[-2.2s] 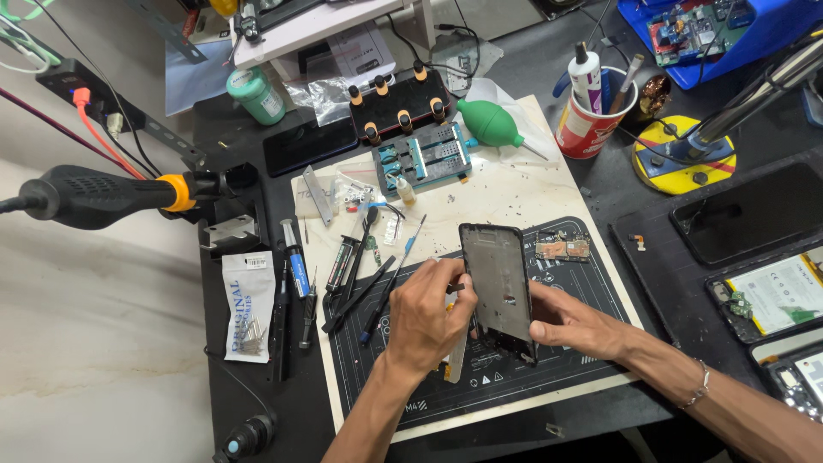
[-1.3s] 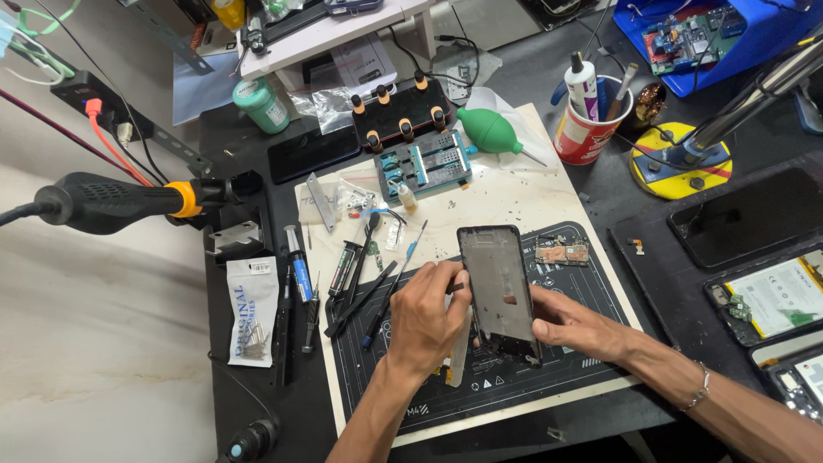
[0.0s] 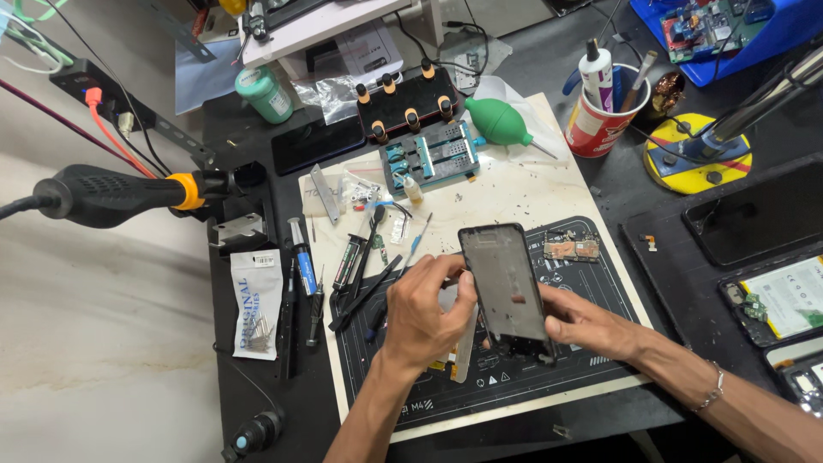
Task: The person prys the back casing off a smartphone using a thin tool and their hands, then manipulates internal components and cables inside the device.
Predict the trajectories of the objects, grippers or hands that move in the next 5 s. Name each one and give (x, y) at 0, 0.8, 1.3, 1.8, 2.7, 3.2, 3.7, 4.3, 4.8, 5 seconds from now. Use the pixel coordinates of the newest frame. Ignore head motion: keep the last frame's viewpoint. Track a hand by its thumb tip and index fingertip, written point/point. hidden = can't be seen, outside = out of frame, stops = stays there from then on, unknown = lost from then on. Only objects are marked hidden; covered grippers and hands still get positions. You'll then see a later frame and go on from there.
left hand: (467, 276)/(466, 271) (468, 290)/(464, 267) (465, 275)/(462, 277) (467, 283)/(457, 237) (464, 271)/(455, 227) stops
right hand: (551, 323)/(517, 288) (546, 324)/(506, 295) (545, 329)/(503, 301) (544, 326)/(504, 292) (538, 323)/(504, 285) (538, 328)/(497, 294) stops

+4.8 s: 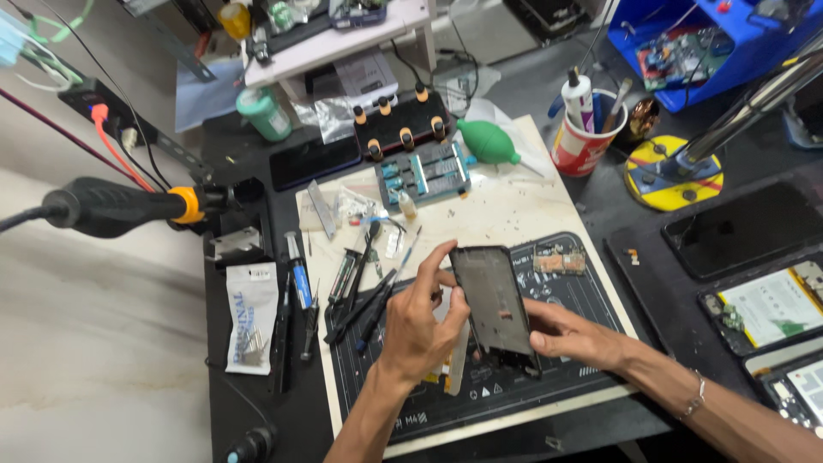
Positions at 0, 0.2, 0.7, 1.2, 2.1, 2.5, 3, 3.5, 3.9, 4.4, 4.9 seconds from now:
left hand: (459, 292)/(450, 240) (456, 285)/(447, 239) (463, 293)/(452, 238) (460, 295)/(452, 240) (456, 290)/(447, 243) (455, 285)/(447, 245) (451, 281)/(447, 245) (453, 288)/(448, 251) (443, 274)/(445, 252) (453, 290)/(445, 253) (463, 296)/(458, 250)
right hand: (533, 340)/(494, 307) (532, 339)/(495, 308) (535, 338)/(494, 308) (537, 338)/(494, 311) (538, 341)/(495, 313) (534, 342)/(494, 311) (534, 343)/(494, 314) (536, 344)/(492, 317) (539, 338)/(493, 316) (543, 338)/(496, 316) (540, 360)/(491, 299)

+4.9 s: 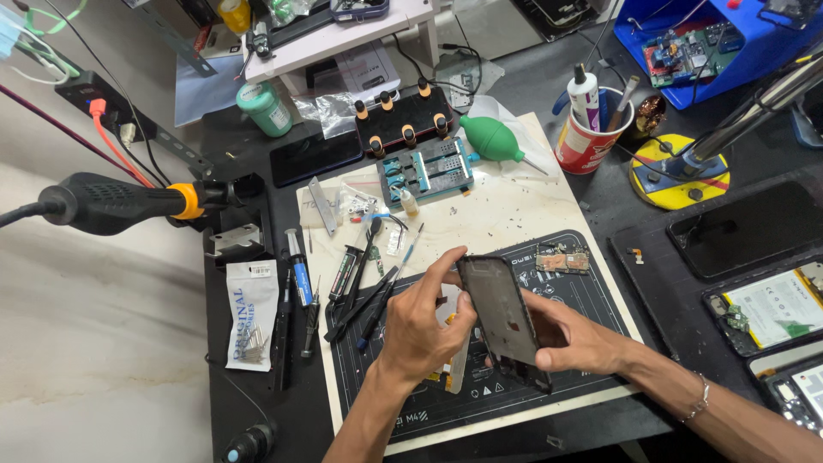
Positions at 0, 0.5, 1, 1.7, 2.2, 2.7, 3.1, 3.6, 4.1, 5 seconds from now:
left hand: (465, 295)/(460, 248) (458, 290)/(455, 250) (459, 287)/(456, 252) (459, 292)/(456, 254) (451, 282)/(453, 256) (460, 293)/(453, 253) (453, 285)/(450, 256) (460, 292)/(454, 256) (463, 289)/(455, 254) (453, 286)/(453, 253)
right hand: (542, 359)/(493, 297) (544, 353)/(492, 301) (546, 348)/(495, 303) (545, 347)/(494, 306) (550, 341)/(496, 315) (546, 351)/(491, 310) (547, 351)/(492, 314) (539, 360)/(489, 315) (540, 357)/(489, 307) (541, 352)/(487, 306)

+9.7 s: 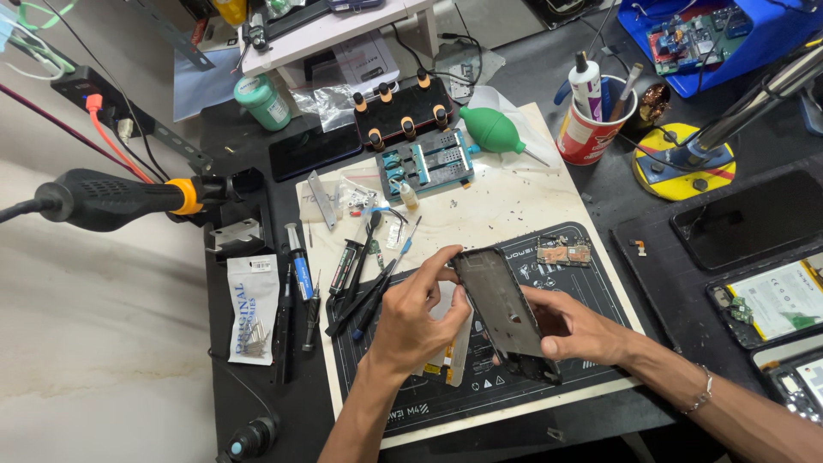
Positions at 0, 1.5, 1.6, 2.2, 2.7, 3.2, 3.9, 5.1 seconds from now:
right hand: (549, 347)/(492, 300) (535, 353)/(488, 294) (533, 352)/(488, 296) (533, 353)/(489, 296) (550, 344)/(493, 300) (548, 341)/(498, 305) (545, 344)/(495, 306) (548, 337)/(498, 306)

